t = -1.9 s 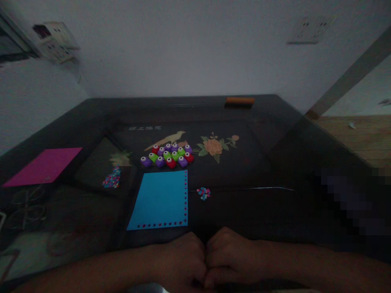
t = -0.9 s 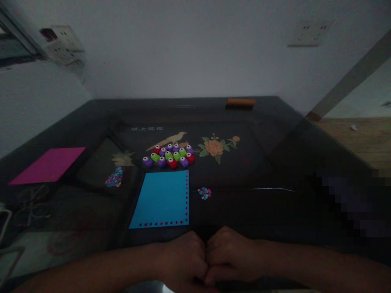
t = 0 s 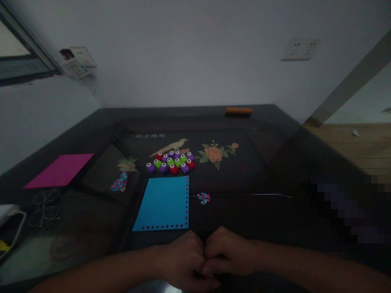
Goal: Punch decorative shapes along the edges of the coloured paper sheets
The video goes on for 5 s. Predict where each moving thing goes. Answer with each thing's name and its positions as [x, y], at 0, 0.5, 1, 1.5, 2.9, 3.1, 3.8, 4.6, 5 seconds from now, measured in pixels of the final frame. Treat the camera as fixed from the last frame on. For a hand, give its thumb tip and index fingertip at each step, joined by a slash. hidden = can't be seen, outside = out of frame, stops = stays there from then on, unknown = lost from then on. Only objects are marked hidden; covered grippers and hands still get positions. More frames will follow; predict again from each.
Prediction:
blue paper sheet with punched edges: [165, 203] [165, 203] [165, 203] [165, 203] [165, 201] [165, 201] [164, 189] [179, 169] [179, 170]
left hand: [213, 288]/[197, 281] [212, 288]/[197, 281] [205, 271]/[195, 271] [155, 181]/[158, 179] [157, 195]/[159, 178] [156, 194]/[157, 179] [148, 173]/[145, 173] [165, 186]/[163, 197] [166, 189]/[163, 201]
right hand: [204, 279]/[216, 277] [204, 280]/[216, 277] [212, 279]/[220, 264] [187, 185]/[186, 178] [180, 195]/[183, 176] [181, 194]/[184, 176] [183, 180]/[188, 182] [195, 167]/[198, 170] [196, 166]/[197, 168]

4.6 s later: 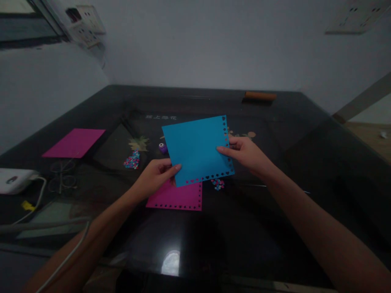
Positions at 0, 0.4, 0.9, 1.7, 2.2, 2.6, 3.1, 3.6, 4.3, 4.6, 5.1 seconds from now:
blue paper sheet with punched edges: [199, 150] [199, 150] [199, 156] [166, 126] [161, 125] [165, 126] [168, 129] [198, 136] [196, 135] [200, 140] [202, 144]
small purple craft punch: [198, 152] [198, 152] [198, 152] [198, 152] [198, 152] [198, 151] [201, 152] [227, 175] [230, 179] stops
left hand: [182, 167]/[178, 178] [183, 169]/[178, 181] [190, 184]/[183, 195] [169, 156]/[166, 171] [169, 152]/[166, 169] [171, 155]/[167, 170] [173, 154]/[168, 172] [199, 163]/[192, 180] [204, 170]/[200, 184] [208, 172]/[206, 185] [210, 176]/[207, 190]
right hand: [216, 149]/[217, 153] [217, 148]/[217, 151] [216, 148]/[217, 151] [219, 142]/[219, 152] [199, 150]/[201, 146] [194, 156]/[198, 145] [198, 155]/[201, 151] [223, 180]/[221, 170] [231, 180]/[225, 173] stops

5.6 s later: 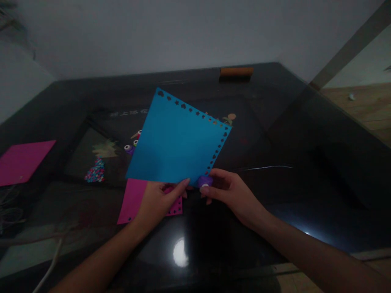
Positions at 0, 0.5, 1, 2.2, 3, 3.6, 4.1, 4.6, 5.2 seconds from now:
blue paper sheet with punched edges: [178, 142] [176, 141] [175, 142] [175, 144] [174, 145] [173, 144] [171, 143] [168, 143] [166, 141]
left hand: [188, 181]/[186, 193] [188, 181]/[187, 190] [188, 182]/[187, 192] [190, 183]/[188, 192] [190, 183]/[188, 194] [189, 184]/[188, 195] [189, 185]/[187, 195] [187, 181]/[185, 191] [182, 180]/[183, 181]

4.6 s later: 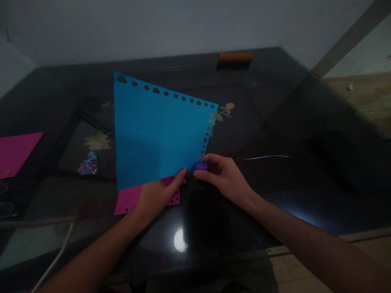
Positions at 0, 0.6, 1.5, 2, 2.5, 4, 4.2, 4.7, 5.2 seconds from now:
blue paper sheet with punched edges: [162, 133] [160, 131] [157, 132] [157, 135] [150, 128] [197, 114] [200, 119] [238, 162] [165, 143]
small purple craft punch: [200, 168] [199, 167] [198, 169] [198, 169] [193, 163] [201, 160] [201, 160] [199, 163] [197, 165]
left hand: [184, 172]/[182, 182] [179, 171]/[179, 172] [179, 175]/[181, 172] [180, 173]/[182, 170] [179, 162]/[181, 161] [183, 172]/[191, 154] [180, 170]/[189, 154] [193, 175]/[189, 148] [173, 163]/[177, 148]
right hand: [193, 175]/[196, 168] [192, 175]/[195, 165] [190, 179]/[193, 166] [191, 181]/[194, 157] [194, 181]/[196, 154] [200, 167]/[198, 156] [201, 164]/[198, 155] [202, 164]/[199, 161] [203, 169]/[194, 164]

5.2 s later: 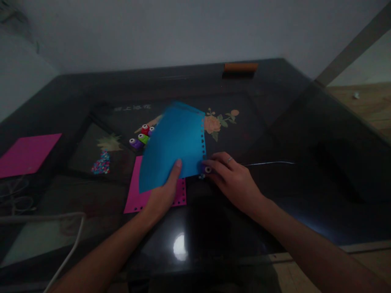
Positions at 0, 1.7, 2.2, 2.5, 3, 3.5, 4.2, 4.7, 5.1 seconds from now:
blue paper sheet with punched edges: [175, 146] [172, 135] [170, 136] [162, 130] [167, 132] [202, 158] [227, 192] [222, 182] [212, 168]
small purple craft punch: [205, 168] [215, 161] [217, 159] [217, 159] [246, 128] [262, 125] [261, 125] [264, 125] [270, 124]
left hand: [182, 165]/[186, 151] [177, 163]/[192, 167] [180, 157]/[187, 171] [174, 154]/[174, 170] [171, 152]/[170, 171] [192, 166]/[189, 179] [212, 194]/[206, 207] [210, 189]/[199, 202] [199, 172]/[194, 184]
right hand: [210, 172]/[202, 167] [219, 164]/[216, 160] [218, 165]/[214, 156] [220, 163]/[214, 155] [247, 134]/[247, 122] [261, 127]/[260, 120] [262, 129]/[261, 121] [268, 126]/[270, 115] [265, 122]/[249, 137]

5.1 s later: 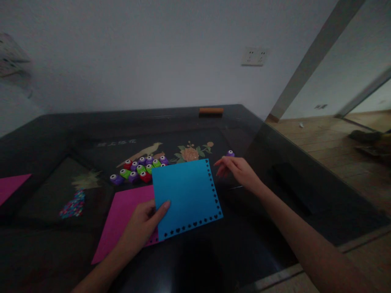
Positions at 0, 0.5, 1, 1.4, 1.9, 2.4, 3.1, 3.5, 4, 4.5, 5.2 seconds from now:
blue paper sheet with punched edges: [186, 198] [189, 179] [191, 174] [188, 176] [188, 177] [186, 176] [176, 168] [184, 174] [210, 179] [240, 193] [237, 195]
left hand: [173, 203]/[171, 216] [168, 198]/[166, 212] [170, 204]/[165, 219] [162, 197]/[155, 197] [163, 198]/[167, 192] [159, 196]/[164, 192] [149, 191]/[154, 187] [156, 196]/[161, 191] [181, 204]/[191, 195] [217, 212]/[227, 206] [219, 217]/[226, 204]
right hand: [223, 157]/[216, 168] [208, 174]/[214, 181] [211, 170]/[217, 178] [209, 173]/[216, 180] [208, 173]/[211, 177] [208, 175]/[210, 177] [204, 185]/[203, 180] [208, 175]/[209, 173] [232, 176]/[232, 171] [257, 188]/[254, 177] [254, 186]/[253, 177]

